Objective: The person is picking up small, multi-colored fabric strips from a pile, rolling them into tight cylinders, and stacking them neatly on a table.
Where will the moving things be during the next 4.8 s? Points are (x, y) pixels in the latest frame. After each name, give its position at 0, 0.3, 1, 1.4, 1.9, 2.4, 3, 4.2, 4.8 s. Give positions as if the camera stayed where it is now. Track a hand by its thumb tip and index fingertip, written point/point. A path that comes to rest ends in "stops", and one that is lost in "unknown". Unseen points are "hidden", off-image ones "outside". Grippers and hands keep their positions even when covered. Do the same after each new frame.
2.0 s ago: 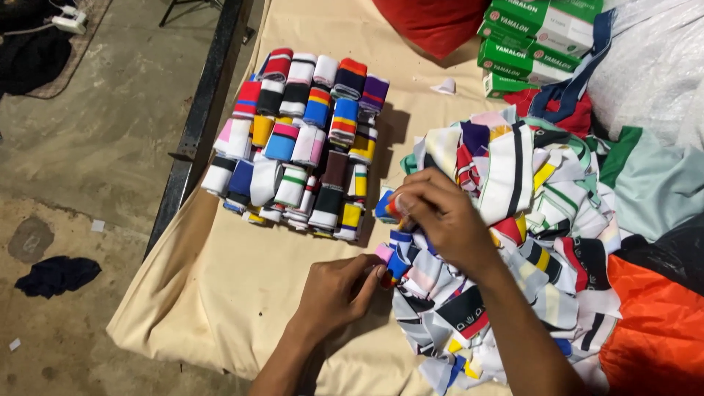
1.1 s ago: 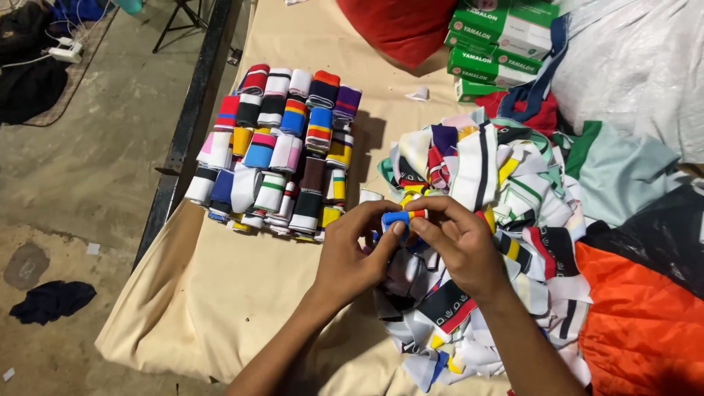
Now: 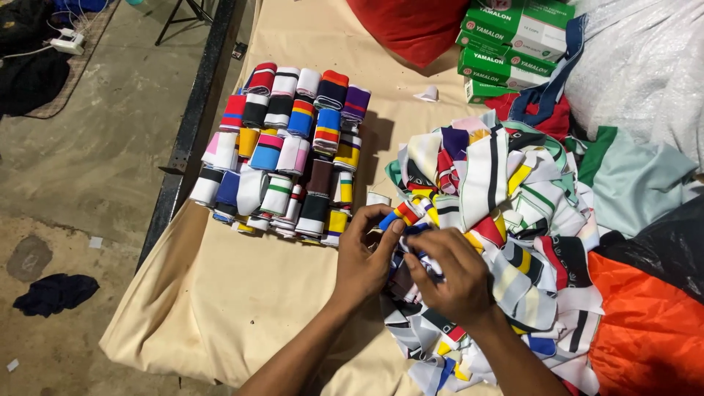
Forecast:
blue fabric roll with red and yellow stripes: (397, 217) (411, 223) (419, 230) (422, 229) (422, 227) (384, 176) (339, 145) stops
left hand: (397, 220)/(392, 209) (410, 232)/(400, 220) (423, 242)/(412, 223) (418, 239)/(417, 222) (414, 237)/(408, 218) (424, 244)/(429, 233) (409, 239)/(411, 214) (410, 244)/(410, 226) (414, 244)/(412, 227)
right hand: (404, 252)/(405, 242) (425, 234)/(428, 221) (435, 239)/(432, 224) (434, 239)/(438, 222) (436, 236)/(443, 205) (392, 168)/(401, 142) (347, 139)/(357, 127) (343, 134)/(354, 140) (348, 141)/(355, 142)

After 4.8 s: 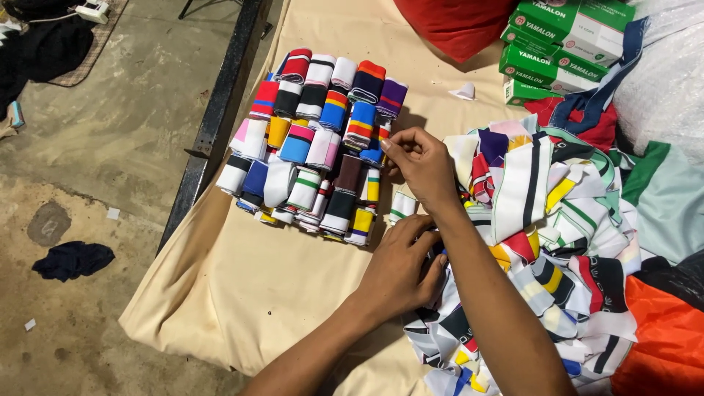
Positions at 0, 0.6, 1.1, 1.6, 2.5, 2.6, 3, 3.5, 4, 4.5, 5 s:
white fabric roll with green stripes: (401, 209) (401, 209) (401, 209) (401, 216) (438, 221) (440, 219) (441, 225) (440, 231) stops
left hand: (444, 256)/(443, 237) (441, 255)/(444, 238) (454, 272)/(462, 253) (445, 261)/(446, 248) (431, 233)/(425, 215) (432, 232)/(425, 221) (448, 256)/(436, 207) (447, 261)/(453, 229) stops
right hand: (383, 141)/(389, 142) (396, 136)/(400, 141) (406, 192)/(398, 183) (404, 221)/(402, 209) (437, 228)/(448, 197) (441, 226)/(451, 200) (451, 226)/(462, 201) (445, 241)/(452, 204) (444, 244)/(447, 205) stops

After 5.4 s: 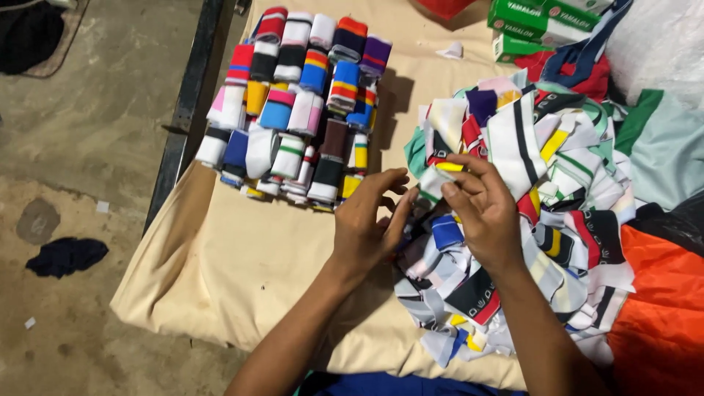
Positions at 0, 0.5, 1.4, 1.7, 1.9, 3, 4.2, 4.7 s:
white fabric roll with green stripes: (433, 185) (427, 188) (325, 136) (325, 132) stops
left hand: (414, 191)/(405, 168) (420, 196)/(409, 170) (299, 161)/(291, 151) (326, 169)/(323, 156) (328, 169)/(326, 157) (458, 285)/(477, 290) (425, 260)/(442, 256) (410, 235)/(425, 236)
right hand: (448, 189)/(452, 158) (437, 194)/(450, 168) (324, 131)/(338, 109) (325, 124)/(339, 113) (314, 122)/(322, 107) (405, 166)/(397, 154) (431, 246)/(404, 217) (431, 239)/(423, 224)

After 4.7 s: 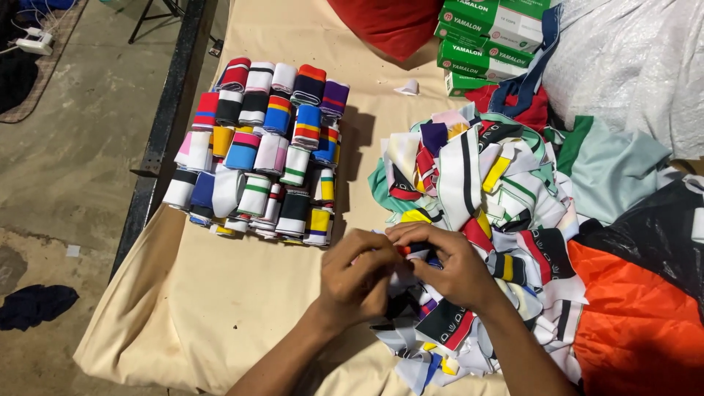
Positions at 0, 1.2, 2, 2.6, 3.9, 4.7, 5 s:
navy fabric roll with orange stripe: (410, 251) (413, 234) (410, 232) (401, 232) (413, 231) (406, 227) (400, 225)
left hand: (381, 260)/(394, 260) (413, 260)/(389, 197) (404, 234)/(406, 221) (399, 234)/(400, 216) (406, 236)/(408, 221) (406, 233)/(406, 221) (405, 230)/(398, 207)
right hand: (404, 262)/(395, 248) (416, 240)/(407, 224) (416, 242)/(412, 227) (414, 249)/(408, 219) (421, 239)/(414, 222) (421, 235)/(413, 219) (420, 232)/(404, 211)

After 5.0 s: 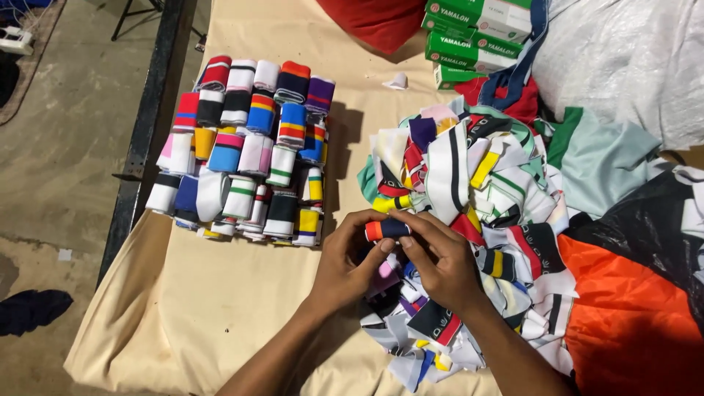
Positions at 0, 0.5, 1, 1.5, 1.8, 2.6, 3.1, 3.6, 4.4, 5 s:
navy fabric roll with orange stripe: (386, 229) (389, 231) (395, 232) (385, 213) (354, 203) (276, 206) stops
pink and white fabric roll: hidden hidden hidden hidden hidden (326, 272) (341, 265) (361, 249) (376, 234) (382, 240)
left hand: (390, 235)/(383, 211) (392, 238)/(393, 225) (391, 241)/(388, 214) (385, 228)/(379, 215) (381, 258)/(379, 239) (312, 261)/(316, 248) (345, 283)/(339, 256) (356, 265)/(357, 244) (365, 248)/(358, 216) (368, 250)/(357, 225)
right hand: (406, 236)/(389, 214) (406, 238)/(400, 226) (411, 246)/(401, 228) (394, 220)/(404, 182) (360, 204)/(372, 171) (277, 201)/(268, 200) (369, 262)/(360, 262) (375, 254)/(370, 230) (383, 245)/(384, 213) (397, 238)/(388, 214)

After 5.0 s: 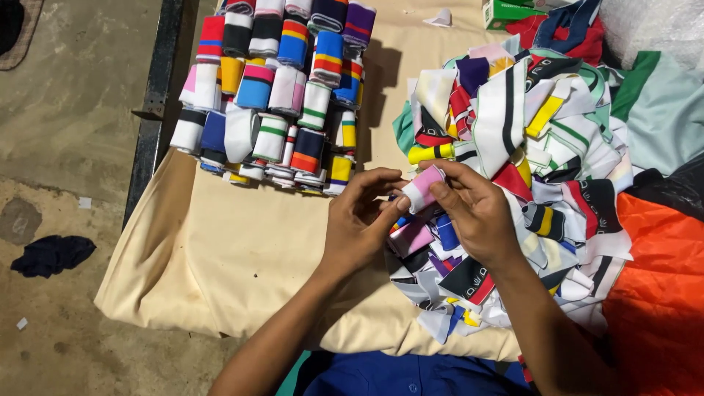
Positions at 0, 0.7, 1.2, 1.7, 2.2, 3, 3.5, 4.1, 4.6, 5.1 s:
pink and white fabric roll: (421, 189) (403, 188) (399, 183) (399, 193) (375, 134) (337, 120) stops
left hand: (405, 199)/(395, 172) (402, 197)/(400, 186) (402, 198)/(392, 173) (401, 199)/(400, 186) (400, 201)/(396, 189) (403, 207)/(402, 201) (404, 210)/(402, 208) (395, 205)/(393, 204) (400, 208)/(396, 208) (399, 208)/(397, 198)
right hand: (437, 188)/(427, 162) (420, 190)/(420, 159) (403, 186)/(409, 156) (414, 193)/(404, 173) (385, 131)/(385, 116) (344, 111)/(356, 103) (339, 124)/(331, 108) (329, 122)/(321, 111) (346, 119)/(339, 114) (394, 174)/(389, 181)

